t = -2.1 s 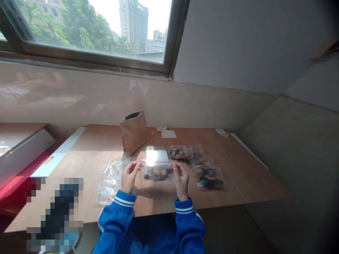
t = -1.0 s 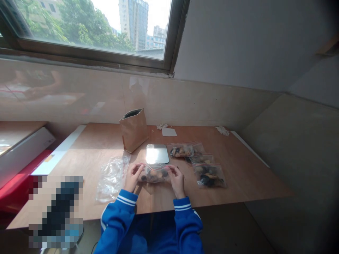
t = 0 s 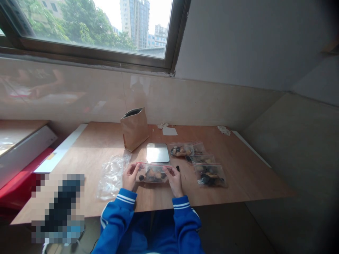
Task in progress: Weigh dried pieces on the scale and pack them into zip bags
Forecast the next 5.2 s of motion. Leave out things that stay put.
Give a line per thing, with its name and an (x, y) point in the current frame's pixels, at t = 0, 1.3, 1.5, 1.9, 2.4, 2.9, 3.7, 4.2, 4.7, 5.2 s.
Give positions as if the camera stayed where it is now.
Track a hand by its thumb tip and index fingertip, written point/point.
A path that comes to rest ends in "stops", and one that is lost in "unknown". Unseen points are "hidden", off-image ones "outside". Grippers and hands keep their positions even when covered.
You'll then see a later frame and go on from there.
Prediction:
clear zip bag filled with dried pieces: (153, 174) (155, 175) (155, 175) (154, 177) (155, 177) (156, 178) (157, 175) (157, 170) (160, 172) (187, 152)
left hand: (140, 164)/(141, 166) (143, 167)/(143, 167) (146, 168)/(146, 167) (147, 169)/(147, 167) (150, 170)/(150, 169) (151, 171)/(151, 170) (156, 170)/(156, 169) (151, 163)/(152, 164) (144, 157)/(153, 164) (130, 150)/(122, 146)
right hand: (164, 168)/(163, 167) (166, 168)/(165, 168) (165, 168)/(165, 168) (164, 169)/(164, 169) (162, 170)/(161, 171) (160, 172)/(160, 172) (158, 168)/(158, 171) (164, 163)/(159, 165) (178, 160)/(165, 167) (202, 141)/(195, 149)

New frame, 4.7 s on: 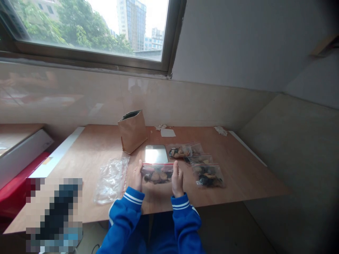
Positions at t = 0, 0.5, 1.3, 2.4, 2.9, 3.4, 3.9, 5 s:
clear zip bag filled with dried pieces: (158, 174) (185, 153) stops
brown paper pouch with red label: (133, 131) (133, 131) (133, 141) (140, 151) (141, 152) (139, 149) (137, 145) (138, 140)
small dark dried piece: (176, 170) (176, 170) (170, 157) hidden hidden hidden hidden hidden
handful of brown dried pieces: hidden hidden hidden hidden hidden hidden (142, 146) (156, 149)
left hand: (142, 159)/(151, 166) (128, 152)/(120, 148) (126, 153)/(124, 148) (126, 152)/(127, 144) (126, 153)/(127, 145) stops
right hand: (176, 161)/(164, 169) (199, 142)/(193, 150) (170, 159)/(168, 155) unknown

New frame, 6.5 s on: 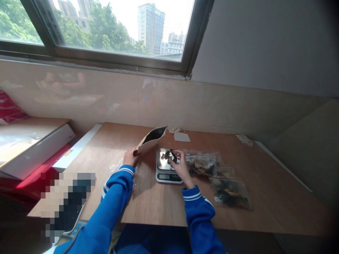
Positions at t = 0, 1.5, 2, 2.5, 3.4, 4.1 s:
brown paper pouch with red label: (150, 141) (151, 148) (154, 153) (152, 150) (151, 143) (151, 142)
right hand: (172, 159)/(175, 152) (163, 152)/(157, 155) unknown

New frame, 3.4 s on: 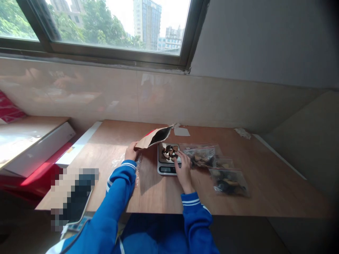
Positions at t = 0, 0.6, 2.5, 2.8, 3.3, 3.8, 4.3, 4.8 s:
brown paper pouch with red label: (152, 139) (152, 138) (154, 146) (153, 144) (153, 140) (153, 138) stops
large dark dried piece: hidden hidden hidden (166, 147) (178, 156) stops
right hand: (177, 159)/(175, 154) (192, 178)/(188, 177) (158, 147)/(152, 144) (174, 147)/(167, 146) (184, 161)/(179, 159) (193, 168)/(188, 167) (193, 174)/(191, 175) (192, 173)/(189, 174)

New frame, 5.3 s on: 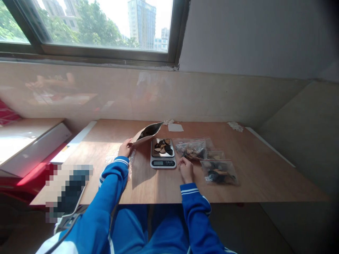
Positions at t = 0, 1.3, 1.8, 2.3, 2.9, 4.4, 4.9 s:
brown paper pouch with red label: (145, 133) (145, 139) (147, 141) (145, 138) (147, 133) (144, 128) (144, 128)
thin brown dried piece: hidden hidden hidden (147, 143) (161, 155) (170, 153) (162, 153)
right hand: (182, 165)/(179, 165) (151, 140)/(144, 140) unknown

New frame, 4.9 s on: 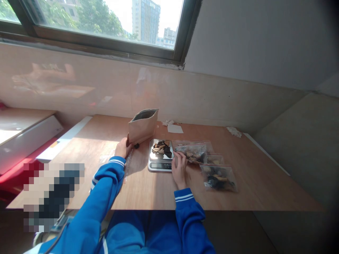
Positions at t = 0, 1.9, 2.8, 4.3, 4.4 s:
empty clear zip bag: hidden (106, 170) (113, 166) (139, 144) (140, 143)
left hand: (133, 143)/(131, 140) (128, 157)/(127, 152) (121, 165)/(120, 169) (138, 152)/(139, 157) (138, 152)/(139, 156)
right hand: (175, 159)/(173, 153) (183, 160)/(180, 155) (179, 160)/(176, 157) (171, 156)/(170, 152) (171, 156)/(170, 153)

